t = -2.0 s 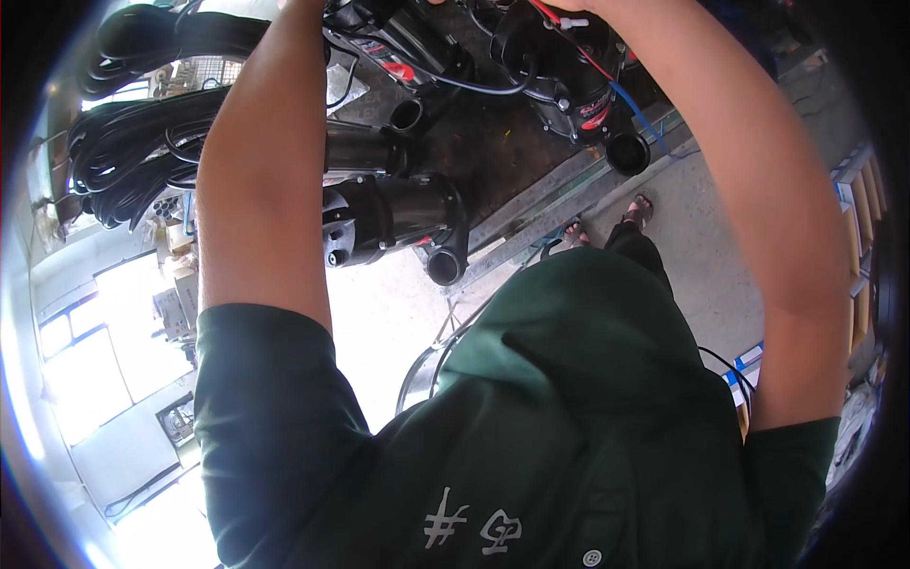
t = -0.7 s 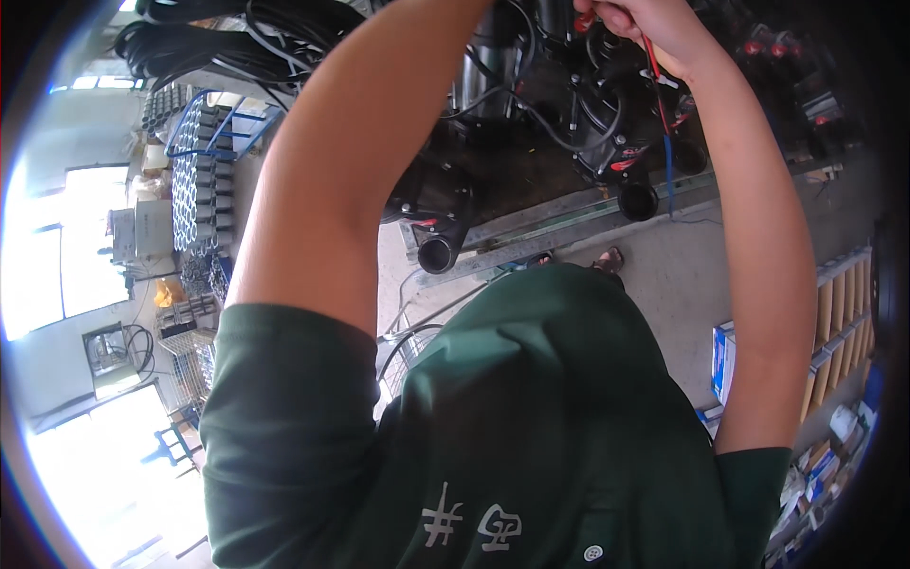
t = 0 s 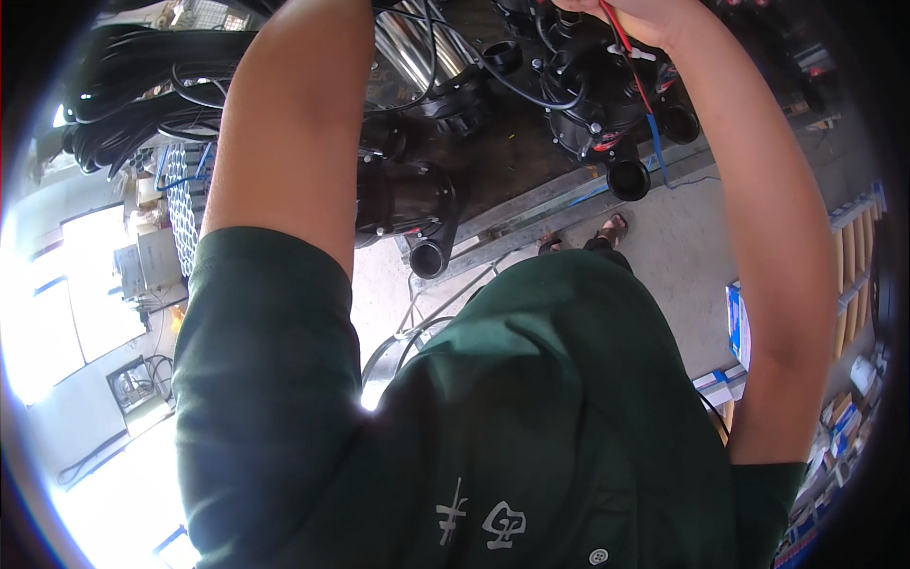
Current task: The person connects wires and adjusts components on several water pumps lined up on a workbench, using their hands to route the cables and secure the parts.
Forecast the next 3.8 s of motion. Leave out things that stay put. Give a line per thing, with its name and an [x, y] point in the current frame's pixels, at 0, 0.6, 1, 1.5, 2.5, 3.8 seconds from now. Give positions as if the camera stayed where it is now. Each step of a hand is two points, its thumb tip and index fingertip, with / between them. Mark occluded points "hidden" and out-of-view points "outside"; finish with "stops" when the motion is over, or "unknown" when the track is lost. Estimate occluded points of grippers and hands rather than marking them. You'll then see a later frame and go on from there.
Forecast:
test lead with socket and red and blue wires: [620, 31] [618, 32] [613, 25] [620, 35] [620, 52] [643, 82]
black and steel water pump: [434, 57] [431, 64] [427, 66] [428, 82] [395, 65] [395, 65]
left hand: outside outside outside [450, 38]/[451, 16] [519, 142]/[518, 141] [456, 20]/outside

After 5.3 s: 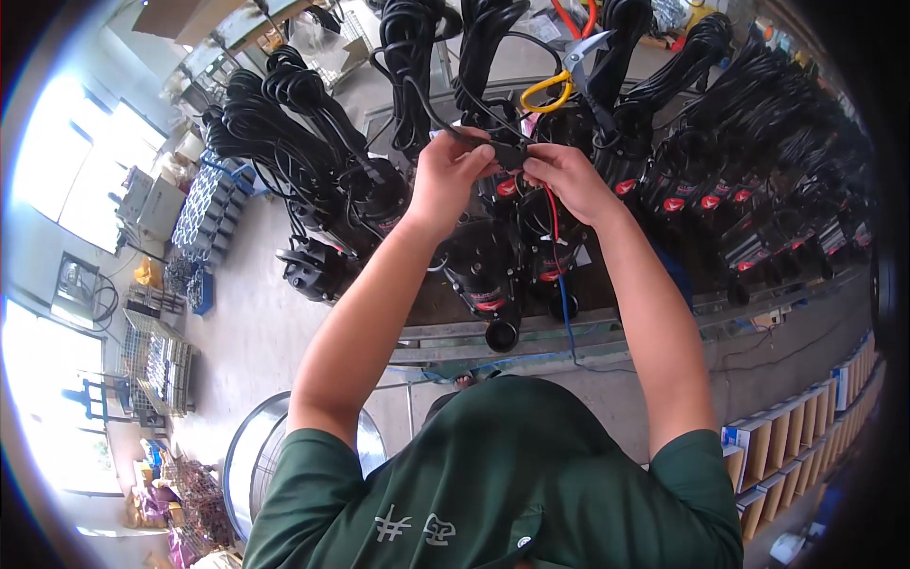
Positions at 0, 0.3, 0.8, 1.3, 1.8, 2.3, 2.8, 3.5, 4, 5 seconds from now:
test lead with socket and red and blue wires: [552, 211] [557, 211] [560, 210] [563, 232] [562, 238] [553, 238] [558, 232] [560, 231] [564, 227] [558, 222]
black and steel water pump: [482, 270] [482, 270] [482, 270] [495, 281] [418, 273] [401, 279] [457, 292] [435, 255] [439, 230] [410, 262]
black power cord with plug: [495, 151] [499, 152] [508, 147] [488, 146] [498, 145] [487, 140] [497, 139] [495, 136] [502, 136] [515, 135]
left hand: [485, 145]/[486, 137] [491, 146]/[488, 138] [510, 142]/[508, 138] [507, 225]/[488, 225] [361, 214]/[354, 227] [348, 225]/[346, 232] [423, 277]/[445, 253] [428, 171]/[427, 159] [434, 132]/[429, 130] [393, 197]/[400, 198]
right hand: [525, 165]/[513, 161] [527, 162]/[514, 157] [535, 158]/[517, 149] [495, 156]/[497, 156] [498, 156]/[504, 159] [484, 155]/[487, 147] [495, 155]/[499, 151] [500, 151]/[504, 158] [505, 146]/[515, 163] [513, 146]/[526, 162]

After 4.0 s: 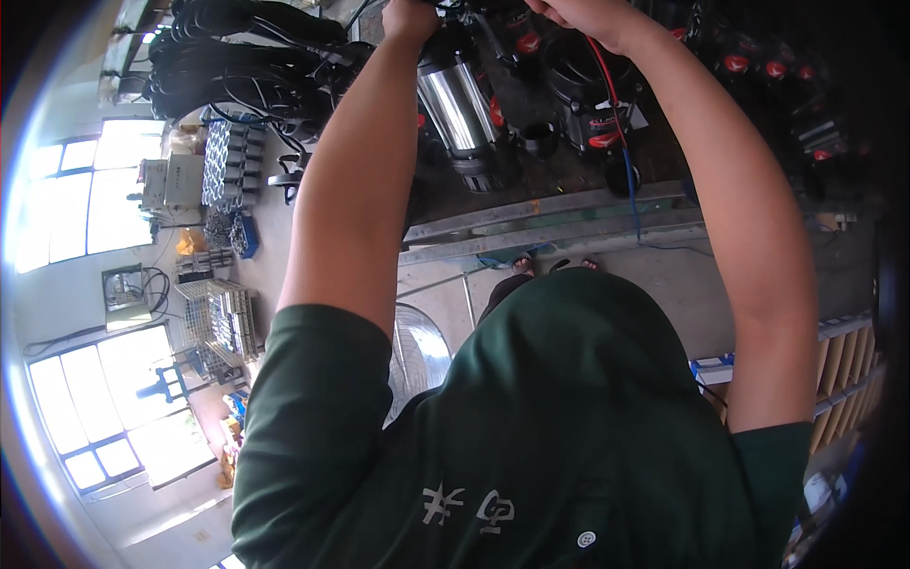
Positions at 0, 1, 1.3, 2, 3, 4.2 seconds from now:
test lead with socket and red and blue wires: [606, 74] [597, 69] [598, 64] [599, 61] [580, 160] [739, 136]
black and steel water pump: [458, 107] [426, 149] [435, 174] [427, 174] stops
black power cord with plug: outside outside outside outside [541, 59] hidden
left hand: [416, 2]/[410, 2] [373, 81]/[386, 80] [407, 109]/[396, 119] [472, 238]/[475, 225] [482, 220]/[486, 201] outside
right hand: outside/[516, 1] outside outside outside [537, 74]/[545, 69] [736, 103]/[725, 70]

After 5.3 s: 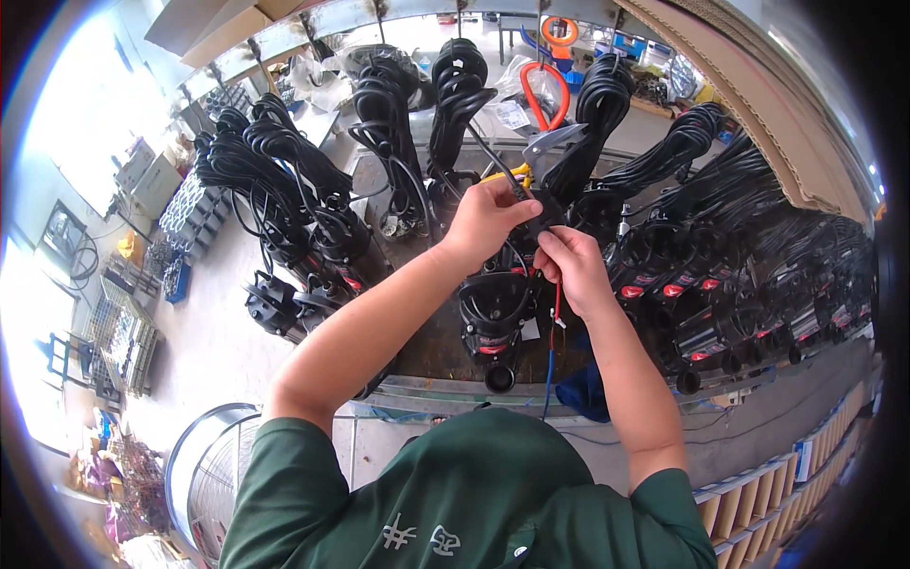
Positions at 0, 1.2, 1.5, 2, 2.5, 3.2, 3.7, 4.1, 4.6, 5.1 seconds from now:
test lead with socket and red and blue wires: [557, 296] [542, 283] [538, 286] [541, 284] [530, 282] [529, 282] [525, 279] [526, 276] [525, 275] [542, 275]
black and steel water pump: [493, 316] [494, 324] [470, 297] [439, 292] [412, 296] [407, 296] [420, 307] [432, 334] [417, 331] [406, 287]
black power cord with plug: [523, 202] [522, 220] [517, 227] [512, 223] [492, 206] [496, 208] [495, 208] [494, 208] [494, 211] [515, 216]
left hand: [538, 203]/[528, 207] [525, 267]/[505, 269] [488, 232]/[473, 234] [427, 220]/[423, 225] [372, 234]/[380, 235] [369, 229]/[377, 227] [380, 239]/[386, 238] [400, 293]/[387, 293] [403, 277]/[399, 265] [393, 212]/[391, 211]
right hand: [544, 234]/[538, 249] [547, 312]/[549, 298] [548, 342]/[549, 321] [561, 360]/[563, 357] [563, 360]/[559, 356] [567, 360]/[559, 351] [563, 358]/[554, 349] [563, 356]/[556, 346] [563, 356]/[555, 349] [571, 359]/[565, 350]

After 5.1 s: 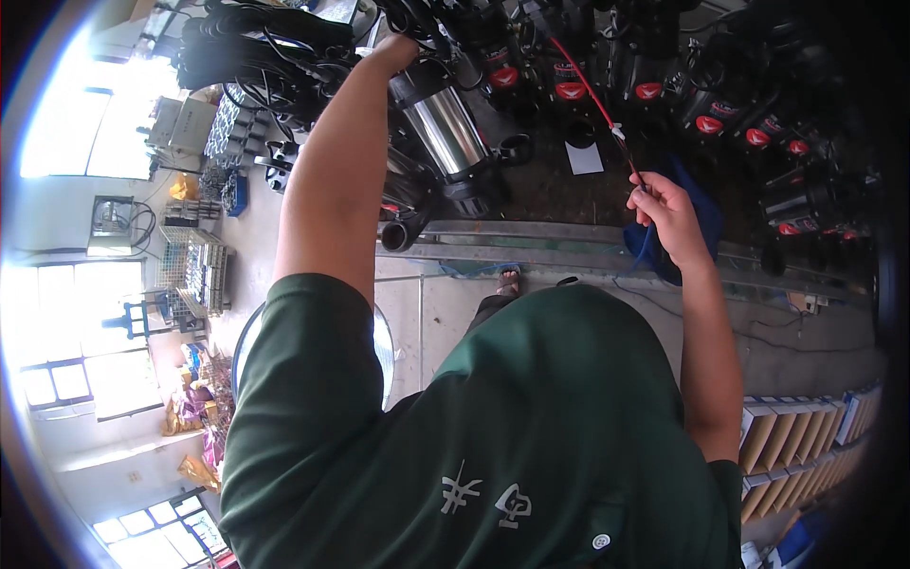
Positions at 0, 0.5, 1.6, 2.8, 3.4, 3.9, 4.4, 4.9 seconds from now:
test lead with socket and red and blue wires: [587, 85] [585, 84] [578, 84] [600, 106] [558, 111] [538, 83] [529, 81] [535, 108]
black and steel water pump: [445, 128] [448, 134] [467, 138] [429, 128] [429, 128] [429, 128] [449, 151] [452, 172]
black power cord with plug: [537, 17] hidden [539, 5] [598, 15] [564, 21] [528, 24] [508, 16] [509, 17]
left hand: [411, 52]/[411, 52] [412, 49]/[414, 51] [450, 109]/[457, 77] [529, 238]/[526, 230] [525, 240]/[523, 233] [516, 244]/[525, 232] [459, 118]/[460, 94] [433, 194]/[444, 138]
right hand: [635, 193]/[627, 182] [631, 190]/[623, 178] [615, 181]/[608, 174] [588, 190]/[593, 168] [543, 87]/[548, 83] [537, 26]/[536, 23] [506, 26]/[521, 28] [500, 24]/[517, 32]

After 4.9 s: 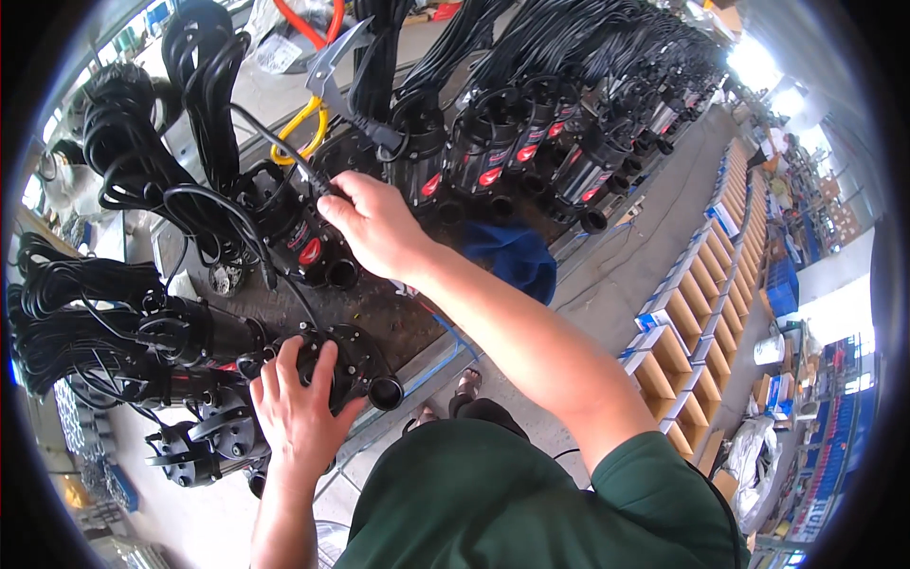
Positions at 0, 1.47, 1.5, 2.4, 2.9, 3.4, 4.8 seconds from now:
test lead with socket and red and blue wires: [391, 270] [396, 278] [396, 278] [406, 274] [400, 276] [404, 270] [408, 259]
black and steel water pump: [341, 370] [315, 384] [316, 384] [318, 392] [319, 382] [318, 381] [299, 348]
black power cord with plug: [326, 191] [346, 178] [347, 178] [351, 176] [349, 176] [356, 167] hidden
left hand: [348, 401]/[330, 347] [331, 407]/[328, 373] [331, 407]/[328, 373] [329, 380]/[323, 350] [327, 375]/[322, 344] [325, 368]/[318, 335] [416, 390]/[417, 377]
right hand: [323, 203]/[336, 204] [346, 180]/[332, 183] [347, 180]/[332, 182] [332, 217]/[327, 186] [315, 209]/[351, 206] [340, 182]/[346, 144] [343, 170]/[354, 189]

